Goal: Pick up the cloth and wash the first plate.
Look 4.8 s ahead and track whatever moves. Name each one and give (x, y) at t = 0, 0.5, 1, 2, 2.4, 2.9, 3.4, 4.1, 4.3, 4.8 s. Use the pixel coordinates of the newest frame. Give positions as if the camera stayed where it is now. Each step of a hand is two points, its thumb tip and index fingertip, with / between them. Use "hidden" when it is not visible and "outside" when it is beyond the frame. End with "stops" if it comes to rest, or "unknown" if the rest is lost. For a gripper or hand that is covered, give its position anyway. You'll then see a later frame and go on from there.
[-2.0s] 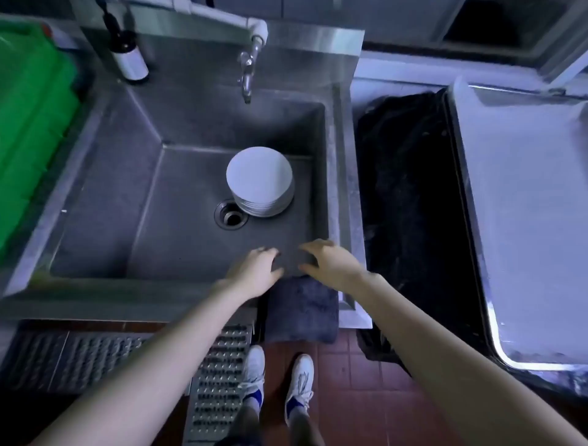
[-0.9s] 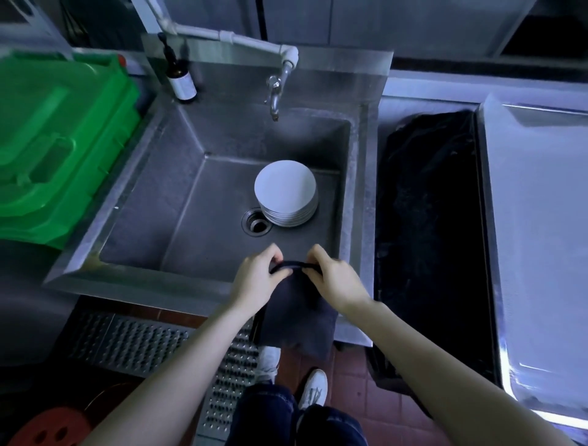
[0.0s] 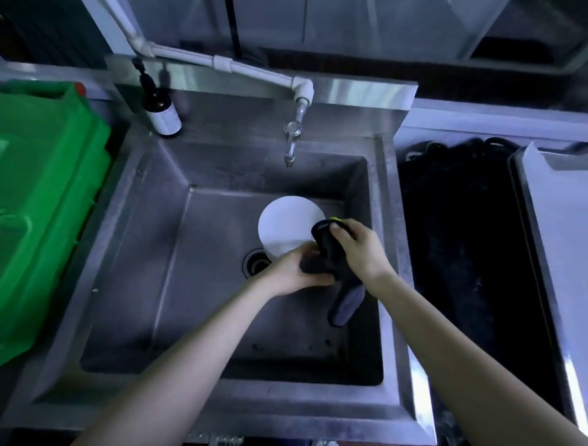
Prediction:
gray and yellow cloth: (338, 269) (304, 252) (311, 248) (308, 252) (309, 249) (305, 250) (293, 201) (343, 157) (317, 173) (315, 174)
round white plate: (291, 225) (291, 225) (293, 232) (291, 239) (288, 235) (272, 232) (284, 213) (297, 184) (315, 176) (311, 164)
left hand: (334, 279)/(333, 259) (309, 216)/(314, 214) (267, 228)/(265, 209) (257, 228)/(262, 214) (255, 218)/(259, 210) (230, 211)/(230, 194) (233, 191)/(235, 153) (233, 152)/(236, 106) (240, 141)/(249, 98) (229, 130)/(230, 79)
right hand: (333, 225)/(327, 231) (316, 232)/(318, 219) (311, 224)/(313, 221) (310, 230)/(312, 228) (310, 225)/(311, 224) (309, 222)/(307, 219) (289, 213)/(289, 194) (322, 191)/(318, 146) (292, 213)/(266, 174) (301, 216)/(267, 169)

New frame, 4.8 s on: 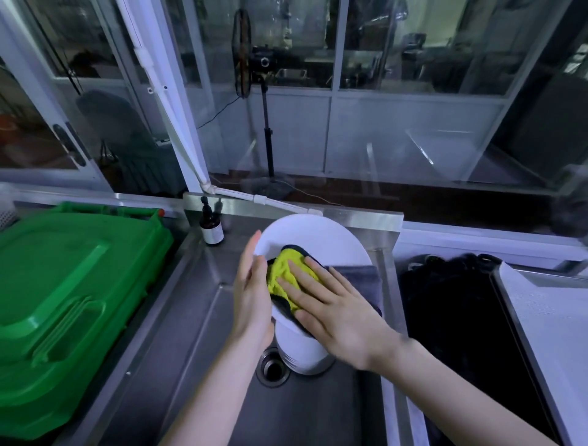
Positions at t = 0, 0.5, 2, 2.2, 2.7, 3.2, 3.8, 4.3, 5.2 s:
gray and yellow cloth: (308, 283) (309, 270) (305, 282) (335, 297) (321, 307) (361, 289) (359, 299) (351, 300) (371, 300)
round white plate: (312, 274) (299, 266) (315, 262) (309, 275) (299, 258) (315, 278) (299, 292) (307, 251) (308, 294)
left hand: (259, 254)/(263, 228) (246, 252)/(245, 225) (257, 247)/(259, 221) (266, 254)/(267, 226) (243, 248)/(245, 222) (260, 239)/(270, 216) (281, 227)/(291, 201) (267, 233)/(265, 204) (296, 240)/(293, 212)
right hand: (299, 311)/(280, 278) (310, 296)/(298, 265) (288, 297)/(276, 263) (299, 242)/(303, 206) (342, 241)/(352, 250) (326, 216)/(343, 219) (322, 240)/(332, 241) (347, 225)/(357, 232) (326, 242)/(337, 243)

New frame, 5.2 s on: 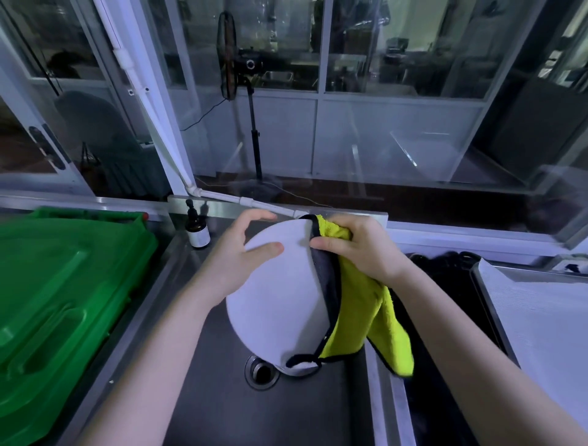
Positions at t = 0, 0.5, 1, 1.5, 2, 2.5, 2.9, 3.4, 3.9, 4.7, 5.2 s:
gray and yellow cloth: (354, 299) (354, 300) (323, 307) (330, 282) (350, 287) (345, 312) (329, 295) (352, 300) (351, 320) (341, 302) (355, 298)
round white plate: (292, 294) (298, 272) (294, 253) (299, 240) (293, 285) (292, 283) (299, 255) (295, 282) (289, 312) (301, 262) (300, 293)
left hand: (280, 241)/(277, 213) (268, 240)/(269, 219) (253, 232)/(257, 215) (256, 236)/(253, 226) (283, 237)/(288, 231) (275, 237)/(280, 221) (263, 243)/(260, 228) (272, 238)/(270, 216) (295, 252)/(286, 229) (253, 240)/(248, 227) (294, 227)/(298, 228)
right hand: (310, 242)/(321, 244) (318, 226)/(342, 230) (338, 244)/(340, 252) (346, 216)/(347, 232) (296, 231)/(324, 231) (325, 239)/(332, 246) (350, 232)/(347, 242) (325, 233)/(337, 245) (300, 253)/(322, 257) (341, 226)/(348, 238) (317, 237)/(340, 241)

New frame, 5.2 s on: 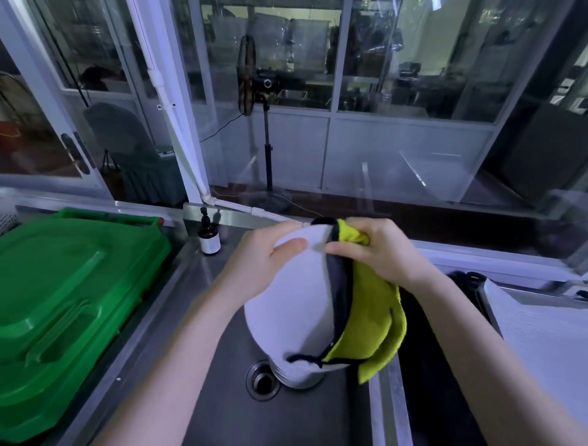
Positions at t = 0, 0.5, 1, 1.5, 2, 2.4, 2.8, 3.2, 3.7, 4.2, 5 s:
gray and yellow cloth: (358, 305) (334, 314) (334, 294) (300, 321) (293, 334) (308, 292) (308, 321) (315, 316) (300, 332) (314, 323) (290, 296)
round white plate: (306, 298) (310, 267) (289, 274) (296, 285) (293, 267) (297, 264) (294, 262) (296, 275) (274, 254) (280, 244) (286, 258)
left hand: (303, 236)/(307, 238) (263, 247)/(271, 234) (248, 244)/(246, 241) (268, 277)/(263, 256) (257, 271)/(250, 237) (258, 269)/(254, 235) (264, 258)/(260, 220) (261, 266)/(255, 229) (234, 246)/(217, 219) (239, 239)/(221, 213) (250, 258)/(238, 221)
right hand: (324, 246)/(346, 251) (351, 249)/(347, 246) (326, 266)/(340, 275) (305, 314)/(308, 295) (280, 268)/(293, 236) (278, 265)/(282, 232) (287, 245)/(288, 214) (300, 241)/(302, 213) (309, 292)/(313, 254) (333, 274)/(339, 236) (285, 230)/(287, 198)

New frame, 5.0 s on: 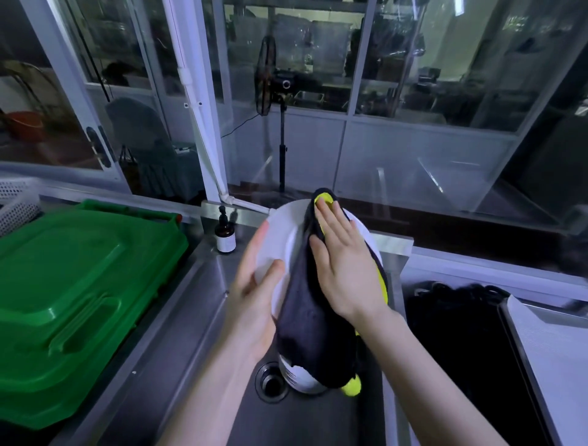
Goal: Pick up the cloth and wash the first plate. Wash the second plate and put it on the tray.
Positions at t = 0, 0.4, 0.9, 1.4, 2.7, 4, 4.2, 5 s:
gray and yellow cloth: (317, 303) (312, 333) (316, 324) (304, 358) (392, 375) outside outside outside
round white plate: (314, 264) (303, 263) (300, 255) (303, 267) (380, 282) outside outside outside
left hand: (278, 262)/(268, 224) (269, 259)/(254, 221) (266, 252)/(252, 213) (269, 258)/(257, 227) (341, 247)/(342, 241) outside outside outside
right hand: (314, 236)/(317, 203) (339, 244)/(343, 213) (335, 264)/(339, 230) (336, 273)/(339, 241) (430, 300)/(420, 303) outside outside outside

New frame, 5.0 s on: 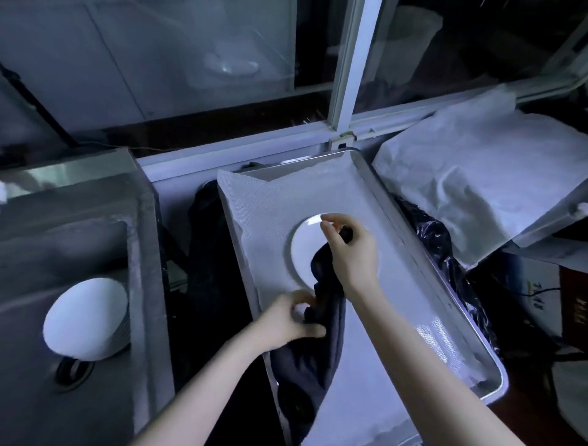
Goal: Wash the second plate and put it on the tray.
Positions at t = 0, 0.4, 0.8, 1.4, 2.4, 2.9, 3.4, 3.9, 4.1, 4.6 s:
gray and yellow cloth: (317, 336) (190, 318) outside outside (60, 339) (50, 341) outside outside outside outside
round white plate: (85, 317) (85, 317) (85, 317) (85, 317) (91, 313) (81, 311) (45, 327) outside outside outside
left hand: (325, 330)/(322, 312) (156, 295)/(137, 298) outside outside (47, 325)/(49, 322) (38, 329)/(37, 327) outside outside outside outside
right hand: (327, 224)/(321, 221) (173, 202)/(166, 201) outside outside (115, 309)/(126, 308) (105, 306)/(109, 294) (70, 315)/(62, 303) outside outside outside

